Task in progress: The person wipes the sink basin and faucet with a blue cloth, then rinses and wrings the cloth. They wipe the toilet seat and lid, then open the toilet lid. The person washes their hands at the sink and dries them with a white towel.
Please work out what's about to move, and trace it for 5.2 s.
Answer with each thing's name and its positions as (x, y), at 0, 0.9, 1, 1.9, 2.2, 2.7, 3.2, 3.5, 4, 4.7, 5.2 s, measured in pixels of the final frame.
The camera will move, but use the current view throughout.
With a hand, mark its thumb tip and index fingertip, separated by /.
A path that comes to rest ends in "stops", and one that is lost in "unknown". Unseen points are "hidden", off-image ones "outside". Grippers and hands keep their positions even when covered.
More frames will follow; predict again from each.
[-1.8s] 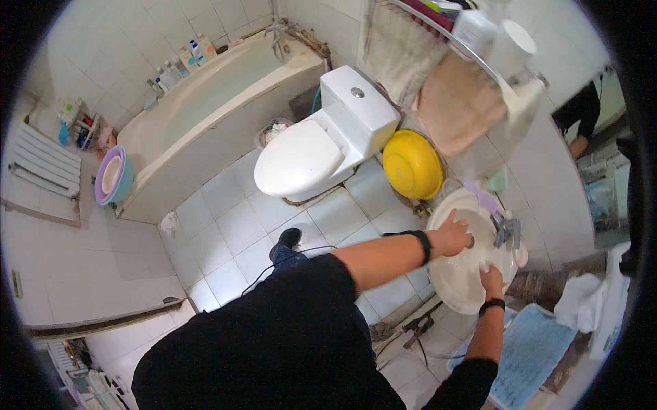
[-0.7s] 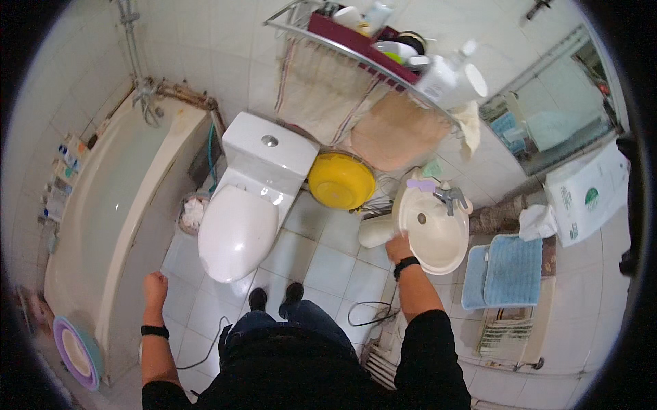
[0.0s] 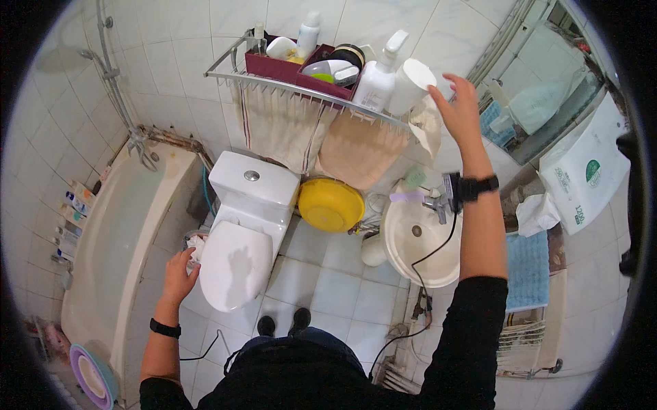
white toilet paper roll: (412, 85) (291, 249) (282, 267) (317, 314) (359, 295) (370, 146) (400, 90) hidden hidden hidden hidden
torn piece of white toilet paper: hidden hidden hidden (343, 337) (346, 335) (375, 287) (390, 286) (367, 284) (294, 253) (265, 247) (247, 243)
left hand: (198, 268)/(194, 250) (298, 291)/(270, 220) (265, 289)/(275, 237) (288, 327)/(315, 282) (310, 324)/(318, 263) (405, 193)/(396, 109) (425, 106)/(432, 73) (427, 109)/(441, 76) (183, 294)/(180, 284) (177, 338)/(175, 332) (192, 338)/(193, 340)
right hand: (432, 92)/(447, 80) (304, 259)/(307, 227) (304, 250)/(300, 240) (324, 310)/(346, 255) (336, 335)/(309, 311) (374, 287)/(367, 285) (388, 295)/(393, 273) (372, 295)/(377, 279) (293, 262)/(295, 253) (245, 261)/(250, 248) (230, 254)/(232, 242)

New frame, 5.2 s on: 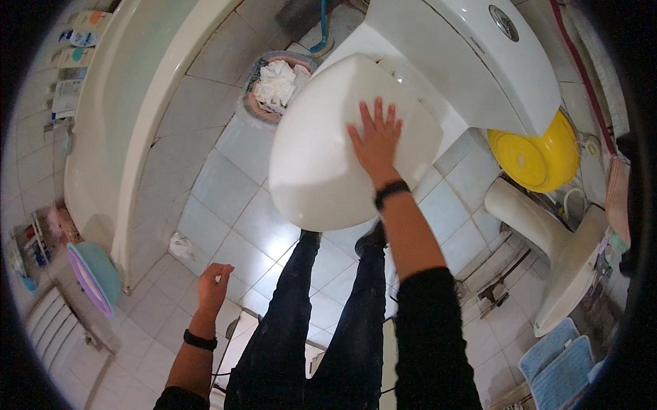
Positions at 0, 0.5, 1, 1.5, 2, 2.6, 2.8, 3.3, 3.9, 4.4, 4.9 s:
torn piece of white toilet paper: (395, 121) (423, 135) (422, 134) (435, 114) (433, 235) (441, 135) (447, 198) (428, 109) (430, 110) (452, 127) (422, 105)
white toilet lid with seat: (344, 146) (344, 146) (344, 142) (346, 142) (347, 144) (348, 154) (362, 161) (377, 162) (345, 158) (339, 158) (334, 158)
left hand: (228, 268)/(230, 269) (254, 213)/(252, 215) (282, 209)/(279, 212) (278, 213)/(277, 218) (277, 211)/(280, 219) (267, 232)/(272, 230) (262, 256)/(264, 246) (246, 253)/(244, 242) (255, 258)/(252, 246) stops
right hand: (350, 127)/(364, 104) (406, 144)/(411, 125) (415, 149)/(412, 130) (439, 118)/(434, 109) (429, 242)/(438, 231) (441, 141)/(442, 134) (446, 201)/(448, 196) (431, 118)/(431, 106) (433, 122)/(433, 111) (450, 135)/(454, 122) (424, 109)/(421, 102)

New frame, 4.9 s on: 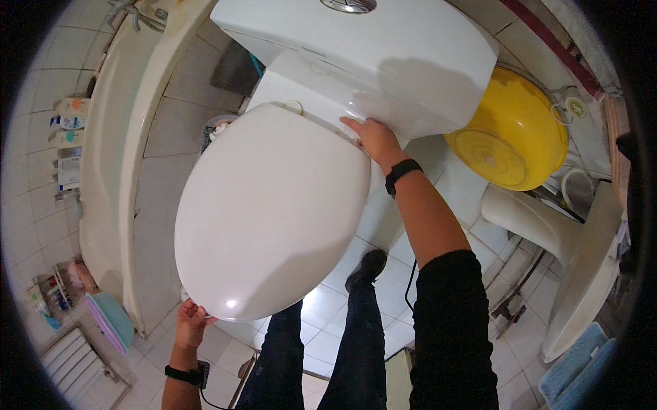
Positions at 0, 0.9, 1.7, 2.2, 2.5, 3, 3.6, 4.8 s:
torn piece of white toilet paper: (355, 131) (342, 126) (468, 324) (448, 383) outside (127, 397) (145, 385) hidden
white toilet lid with seat: (270, 210) (272, 211) (265, 148) (324, 74) (296, 83) stops
left hand: (204, 307)/(205, 298) (204, 307)/(207, 296) (126, 157)/(150, 164) outside outside (117, 387)/(121, 370) (130, 400)/(114, 362) (61, 294)/(80, 293)
right hand: (356, 136)/(355, 128) (338, 126)/(342, 117) (477, 321)/(476, 308) (458, 375)/(460, 364) outside outside (151, 394)/(155, 387) outside

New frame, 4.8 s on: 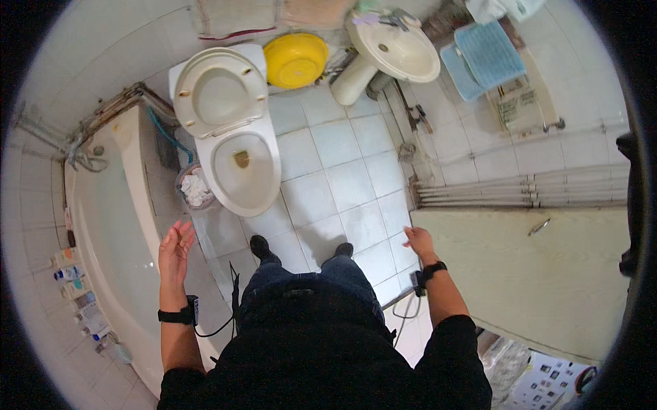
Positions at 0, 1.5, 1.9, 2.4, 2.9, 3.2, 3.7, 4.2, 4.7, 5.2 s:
cream wooden door: (518, 275) (513, 253) (523, 298) (512, 324) (515, 331) stops
left hand: (164, 230)/(179, 222) (362, 202)/(351, 213) (372, 190)/(361, 207) (399, 203)/(387, 215) (434, 240)/(421, 255) (425, 228)/(405, 235) (436, 262)/(420, 268) (407, 287)/(399, 292) (397, 283)/(390, 286) (390, 272)/(383, 272)
right hand: (403, 231)/(407, 233) (507, 262)/(507, 256) (474, 319)/(473, 315) (438, 332)/(436, 338) (454, 310)/(452, 312) (470, 303)/(463, 306) (462, 303)/(457, 305) (439, 312)/(437, 314) (439, 302)/(435, 306) (427, 306)/(424, 311)

